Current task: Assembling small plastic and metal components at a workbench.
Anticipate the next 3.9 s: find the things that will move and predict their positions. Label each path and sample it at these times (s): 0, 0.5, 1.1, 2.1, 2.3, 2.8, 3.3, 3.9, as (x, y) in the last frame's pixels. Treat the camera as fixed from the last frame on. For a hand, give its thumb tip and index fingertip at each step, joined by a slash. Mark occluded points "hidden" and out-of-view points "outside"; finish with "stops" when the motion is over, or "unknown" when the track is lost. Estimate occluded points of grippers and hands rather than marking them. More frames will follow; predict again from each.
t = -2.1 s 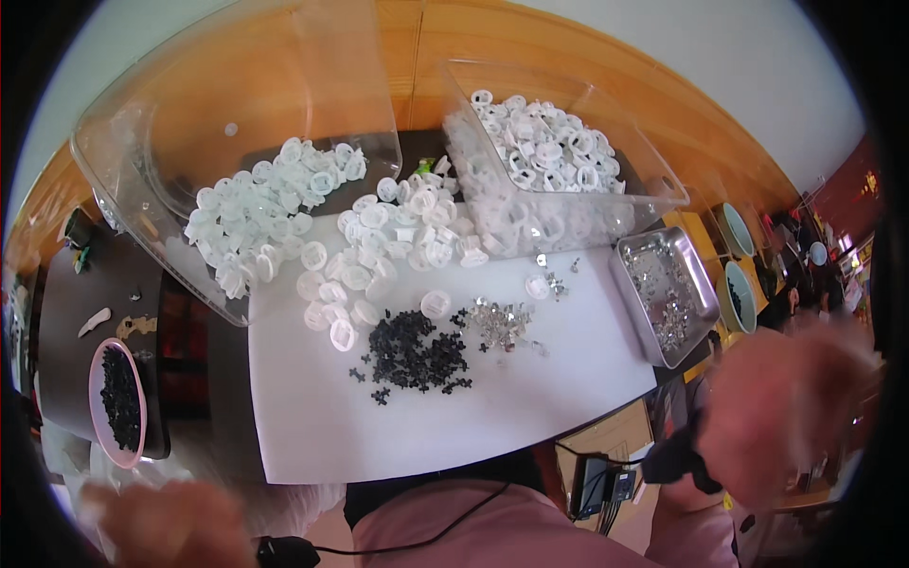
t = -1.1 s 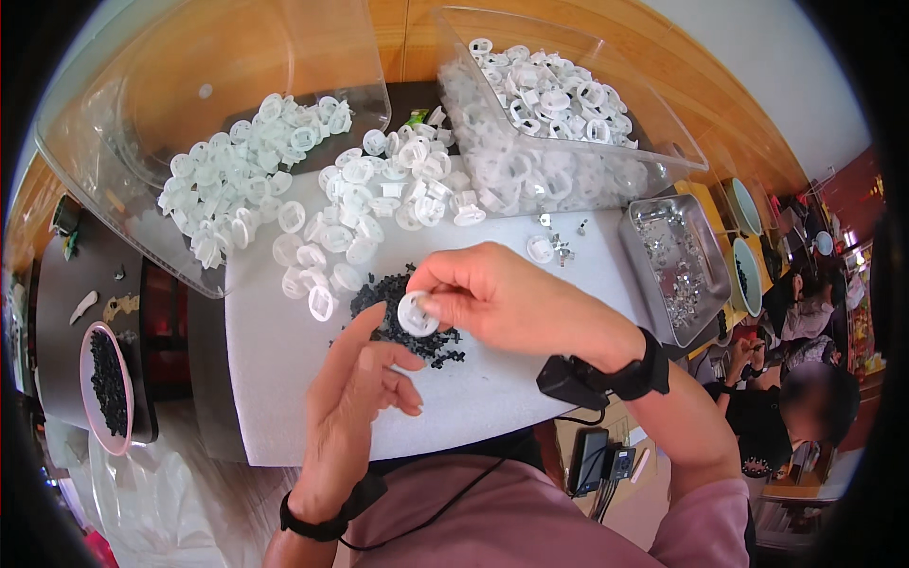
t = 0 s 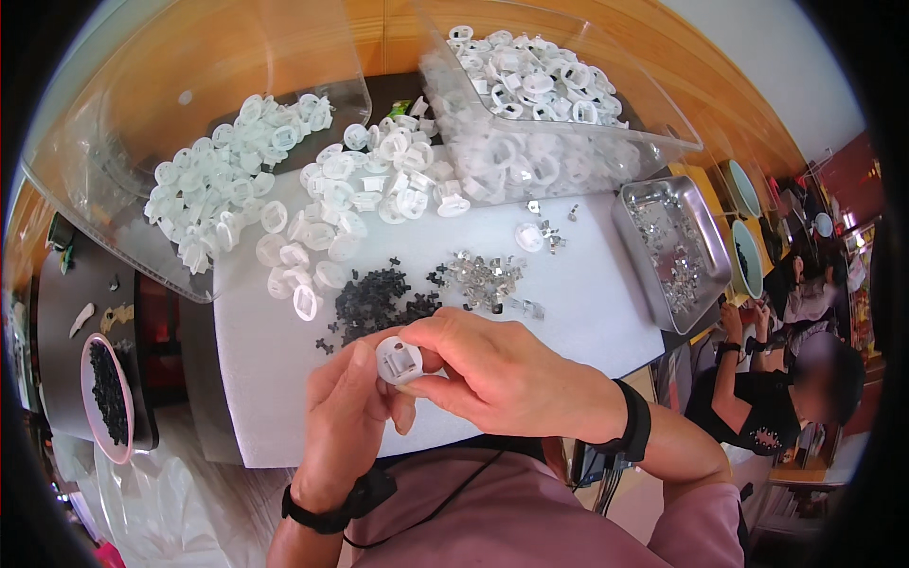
round white plastic housing: (399, 361) (408, 380) (419, 377) (413, 379) (406, 379) (407, 380) (408, 380) (418, 379)
small metal clip: hidden hidden (534, 311) (425, 387) (413, 388) (411, 378) (411, 381) hidden
left hand: (362, 346)/(411, 332) (372, 385)/(408, 363) (389, 377)/(412, 359) (377, 368)/(417, 357) (377, 367)/(417, 354) (374, 368)/(417, 355) (373, 370)/(415, 356) (394, 379)/(417, 356)
right hand: (421, 384)/(401, 338) (428, 417)/(425, 378) (556, 323)/(547, 310) (444, 384)/(453, 380) (430, 386)/(430, 382) (445, 405)/(427, 381) (446, 407)/(425, 377) (430, 391)/(436, 378)

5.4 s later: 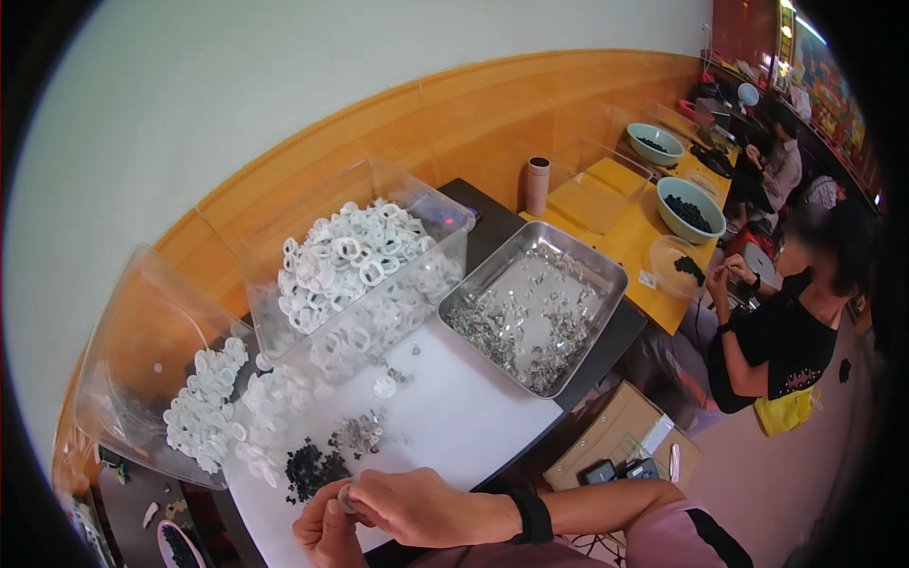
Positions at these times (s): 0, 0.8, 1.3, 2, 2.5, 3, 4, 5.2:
round white plastic housing: (348, 498) (341, 477) (330, 498) (328, 514) (321, 511) (316, 512) (320, 515) (331, 517)
left hand: (333, 502)/(348, 482) (319, 476)/(339, 461) (304, 496)/(325, 482) (308, 513)/(330, 501) (302, 512)/(324, 497) (299, 514)/(323, 497) (305, 515)/(325, 500) (313, 516)/(338, 507)
right hand: (361, 514)/(357, 497) (370, 501)/(356, 480) (361, 521)/(335, 496) (336, 464)/(337, 461) (333, 519)/(334, 503) (327, 513)/(334, 506) (334, 520)/(336, 513) (331, 431)/(324, 429)

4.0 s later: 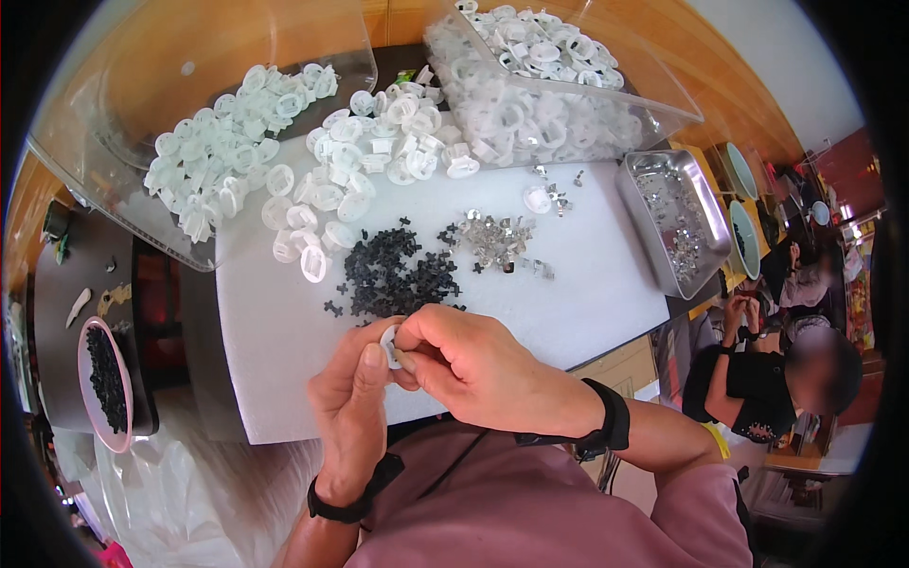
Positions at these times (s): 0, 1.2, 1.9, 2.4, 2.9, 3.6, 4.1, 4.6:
round white plastic housing: (392, 346) (411, 354) (402, 352) (396, 353) (401, 360) (400, 370) (405, 374) (412, 391)
small black plastic cross piece: hidden hidden (439, 319) (446, 324) (414, 357) (389, 353) hidden hidden
left hand: (372, 343)/(400, 324) (386, 348)/(420, 339) (366, 338)/(413, 331) (362, 335)/(409, 336) (361, 330)/(412, 343) (363, 318)/(408, 369) (369, 317)/(416, 366) (385, 341)/(431, 377)
right hand: (414, 360)/(420, 349) (435, 226)/(429, 218) (452, 328)/(442, 325) (451, 312)/(447, 337) (426, 342)/(430, 351) (404, 354)/(420, 348) (426, 360)/(429, 357) (415, 377)/(424, 342)

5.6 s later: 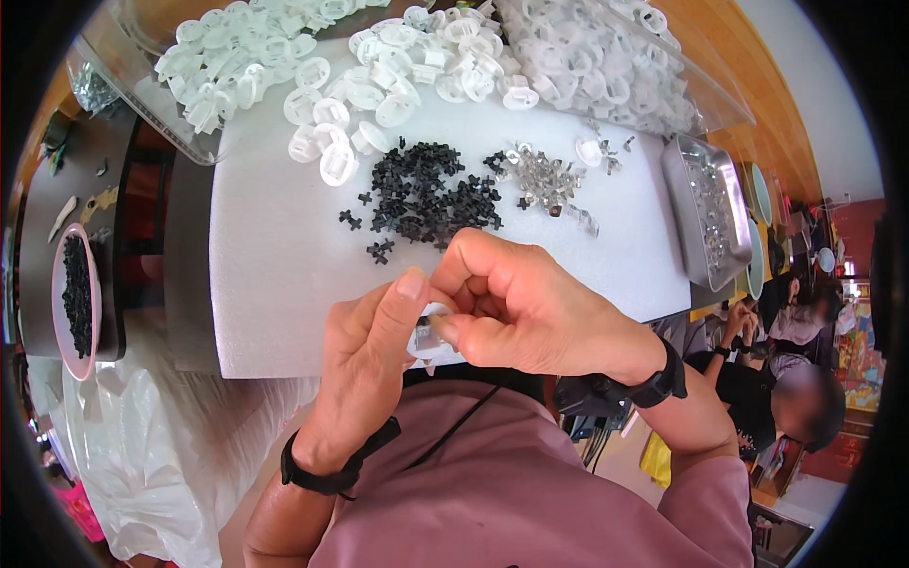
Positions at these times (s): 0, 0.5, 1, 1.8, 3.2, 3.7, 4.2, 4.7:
round white plastic housing: (430, 332) (438, 322) (445, 313) (426, 319) hidden hidden hidden hidden
left hand: (405, 270)/(452, 309) (412, 273)/(453, 313) (415, 275)/(448, 305) (404, 279)/(434, 314) (379, 257)/(386, 301) (367, 256)/(378, 295) (380, 259)/(390, 299) (368, 260)/(383, 301)
right hand: (446, 329)/(438, 307) (440, 330)/(449, 301) (449, 325)/(451, 293) (503, 336)/(487, 279) (682, 102)/(675, 81) (674, 94)/(665, 73) (667, 86)/(656, 69) (671, 88)/(656, 70)

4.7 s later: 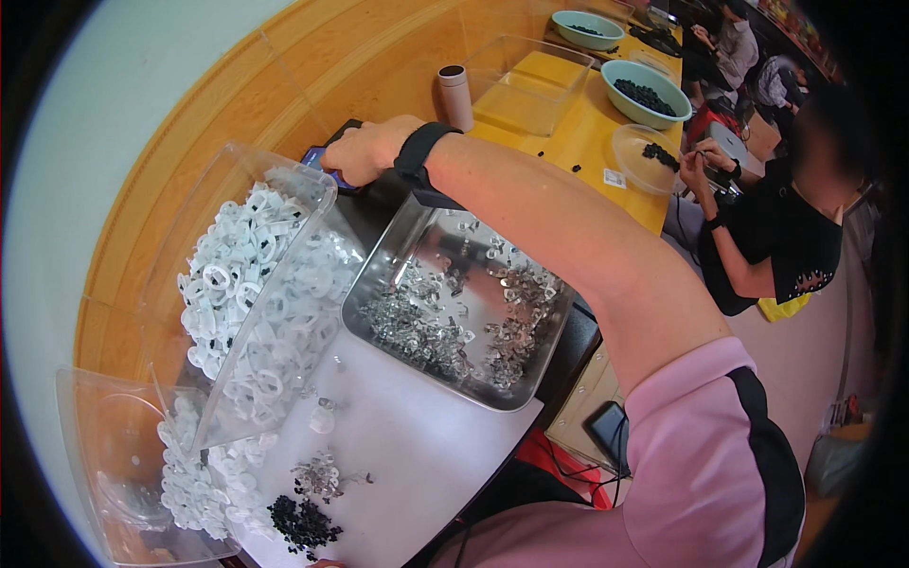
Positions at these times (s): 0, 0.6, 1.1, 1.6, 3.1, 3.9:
right hand: (351, 174)/(334, 171) (355, 157)/(345, 152) (447, 212)/(458, 212) (364, 484)/(369, 467) (361, 140)/(359, 137) (352, 177)/(341, 175)

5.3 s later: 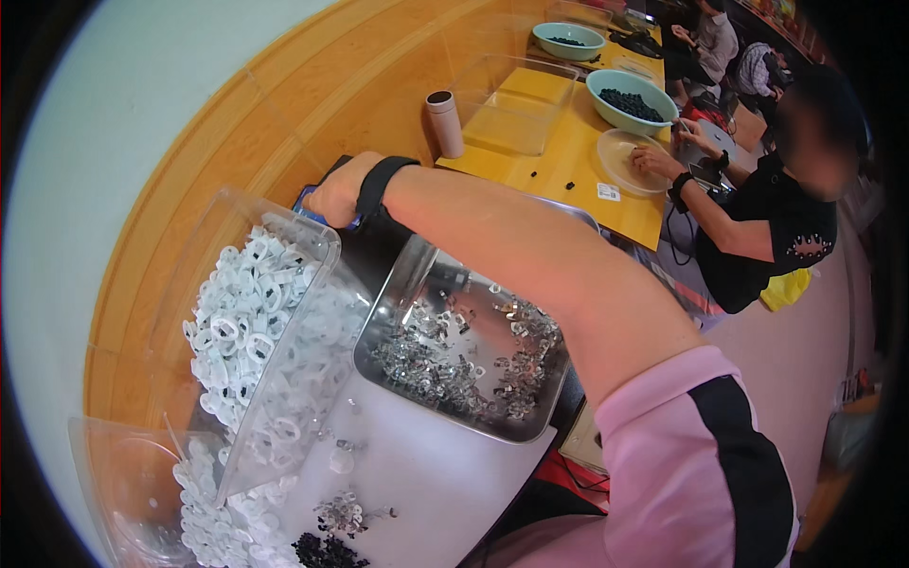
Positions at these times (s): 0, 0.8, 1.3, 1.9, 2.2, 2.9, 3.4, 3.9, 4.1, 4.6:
right hand: (346, 212)/(318, 208) (524, 423)/(491, 397) outside outside outside outside outside outside stops

